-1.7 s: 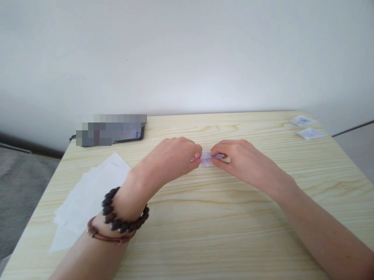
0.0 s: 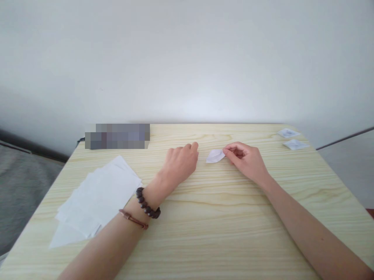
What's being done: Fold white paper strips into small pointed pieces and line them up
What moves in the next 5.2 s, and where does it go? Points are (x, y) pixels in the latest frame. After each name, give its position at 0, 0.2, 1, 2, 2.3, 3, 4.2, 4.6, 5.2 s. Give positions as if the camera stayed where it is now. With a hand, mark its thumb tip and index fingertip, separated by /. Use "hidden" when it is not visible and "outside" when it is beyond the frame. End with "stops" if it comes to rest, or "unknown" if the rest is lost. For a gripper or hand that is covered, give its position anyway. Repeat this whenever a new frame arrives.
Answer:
small folded paper boat: (216, 156) (257, 162) (306, 159) stops
white paper sheet: (105, 191) (105, 191) (105, 191) (112, 195) (111, 193) (115, 187) (209, 153) (209, 160) (208, 161)
left hand: (197, 151)/(193, 152) (198, 152)/(196, 153) (214, 163)/(212, 152) (130, 194)/(127, 162) (130, 175)/(124, 165) (133, 167)/(128, 167) (199, 153)/(197, 153) (195, 146)/(193, 149) (187, 140)/(202, 151)
right hand: (224, 150)/(224, 152) (266, 160)/(264, 159) (316, 160)/(323, 150) (204, 164)/(199, 160) (205, 165)/(200, 160) (204, 166)/(200, 162) (217, 156)/(208, 149) (216, 163)/(206, 155) (222, 161)/(210, 160)

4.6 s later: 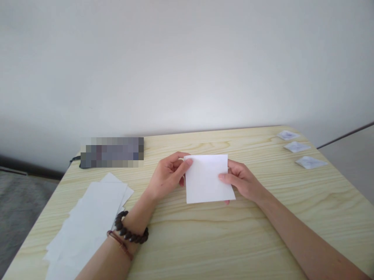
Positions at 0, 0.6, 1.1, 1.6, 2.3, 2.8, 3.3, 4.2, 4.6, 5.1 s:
white paper sheet: (208, 178) (207, 180) (206, 179) (204, 178) (204, 178) (203, 178) (203, 179) (204, 179) (207, 186) (201, 179)
left hand: (193, 160)/(192, 162) (184, 155)/(201, 164) (202, 170)/(201, 171) (201, 168)/(202, 172) (201, 167)/(201, 171) (200, 168)/(201, 170) (200, 167)/(201, 170) (201, 169)/(201, 171) (205, 176)/(207, 180) (197, 169)/(197, 173)
right hand: (217, 177)/(205, 168) (223, 173)/(210, 174) (213, 169)/(213, 170) (211, 174)/(212, 171) (211, 175)/(211, 171) (211, 176)/(212, 171) (211, 176)/(212, 172) (212, 177)/(211, 171) (211, 177)/(211, 178) (215, 175)/(217, 178)

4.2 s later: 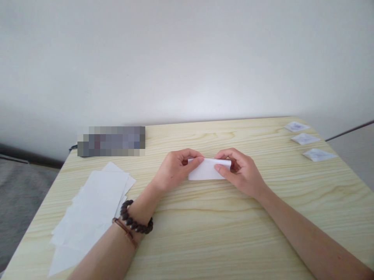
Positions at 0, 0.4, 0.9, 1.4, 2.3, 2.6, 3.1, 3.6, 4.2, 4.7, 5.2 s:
white paper sheet: (209, 169) (211, 176) (205, 169) (206, 170) (219, 169) (212, 177) (208, 170) (210, 167) (211, 166) (210, 167) (208, 169)
left hand: (205, 159)/(204, 162) (208, 167)/(210, 171) (200, 159)/(200, 163) (200, 161)/(200, 164) (189, 155)/(193, 157) (208, 170)/(208, 170) (206, 170)/(208, 160) (203, 161)/(203, 165) (201, 157)/(198, 168) (201, 161)/(201, 164) (200, 161)/(204, 161)
right hand: (216, 167)/(216, 162) (215, 168)/(215, 168) (219, 165)/(221, 168) (216, 167)/(215, 160) (225, 161)/(226, 169) (213, 167)/(215, 168) (217, 160)/(216, 163) (221, 157)/(220, 160) (223, 155)/(220, 158) (218, 158)/(217, 158) (213, 165)/(214, 158)

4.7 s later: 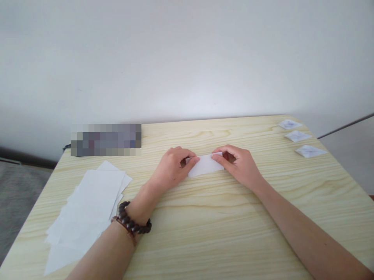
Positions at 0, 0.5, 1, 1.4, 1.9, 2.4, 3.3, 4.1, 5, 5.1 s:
white paper sheet: (206, 165) (203, 166) (202, 164) (199, 161) (198, 162) (198, 163) (200, 161) (200, 163) stops
left hand: (197, 158)/(197, 162) (196, 159)/(200, 159) (197, 161)/(200, 156) (195, 159)/(198, 154) (195, 158)/(198, 154) (195, 158)/(196, 155) (196, 160)/(197, 153) (198, 160)/(199, 154) (199, 163)/(200, 157) (200, 164)/(201, 157)
right hand: (213, 156)/(213, 156) (209, 163)/(210, 156) (211, 165)/(203, 161) (212, 166)/(201, 163) (211, 167)/(199, 166) (213, 168)/(200, 169) (214, 158)/(208, 155) (212, 163)/(203, 160) (213, 157)/(209, 154) (213, 157)/(209, 155)

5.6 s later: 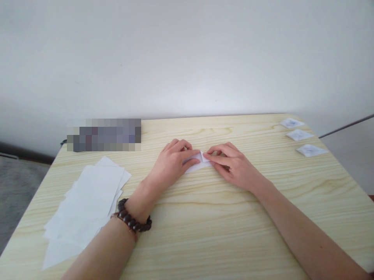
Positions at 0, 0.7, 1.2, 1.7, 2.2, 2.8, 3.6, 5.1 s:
white paper sheet: (201, 161) (201, 161) (202, 159) (202, 159) (199, 158) (196, 175) (202, 174) (202, 151)
left hand: (198, 160)/(201, 152) (198, 159)/(201, 153) (202, 160)/(198, 154) (202, 159)/(201, 152) (197, 159)/(198, 148) (204, 163)/(203, 168) (200, 159)/(204, 159) (199, 159)/(200, 161)
right hand: (214, 162)/(201, 159) (214, 163)/(201, 159) (218, 161)/(207, 163) (218, 160)/(206, 159) (226, 158)/(217, 163) (212, 164)/(212, 169) (219, 156)/(219, 162) (211, 166)/(208, 162)

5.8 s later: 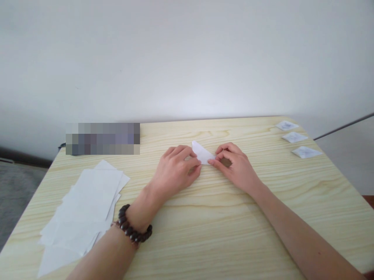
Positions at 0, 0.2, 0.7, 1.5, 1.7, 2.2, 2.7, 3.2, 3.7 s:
left hand: (199, 165)/(200, 166) (199, 166)/(206, 159) (199, 165)/(204, 162) (196, 165)/(207, 162) (195, 164)/(205, 162) (197, 160)/(196, 161) (198, 161)/(199, 159) (197, 161)/(199, 162) (196, 163)/(205, 161)

